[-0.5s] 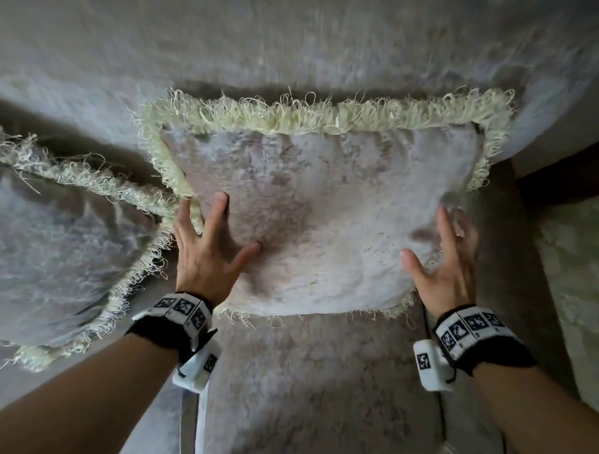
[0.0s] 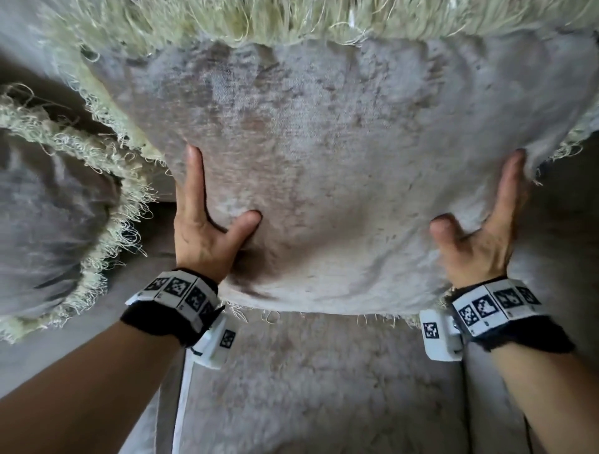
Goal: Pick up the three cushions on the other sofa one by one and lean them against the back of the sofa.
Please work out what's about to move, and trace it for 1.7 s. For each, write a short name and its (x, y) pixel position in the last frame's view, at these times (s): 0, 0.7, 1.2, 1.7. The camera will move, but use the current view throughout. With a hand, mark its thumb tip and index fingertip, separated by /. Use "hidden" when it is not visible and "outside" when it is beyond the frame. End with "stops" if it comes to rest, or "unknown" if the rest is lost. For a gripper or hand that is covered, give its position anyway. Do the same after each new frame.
grey velvet fringed cushion: (337, 164) (289, 148) (299, 158) (310, 166)
left hand: (251, 205)/(186, 152) (197, 258)/(152, 237) (207, 253)/(169, 243) (189, 253)/(162, 244)
right hand: (445, 217)/(511, 155) (407, 113)/outside (396, 132)/outside (444, 131)/(461, 34)

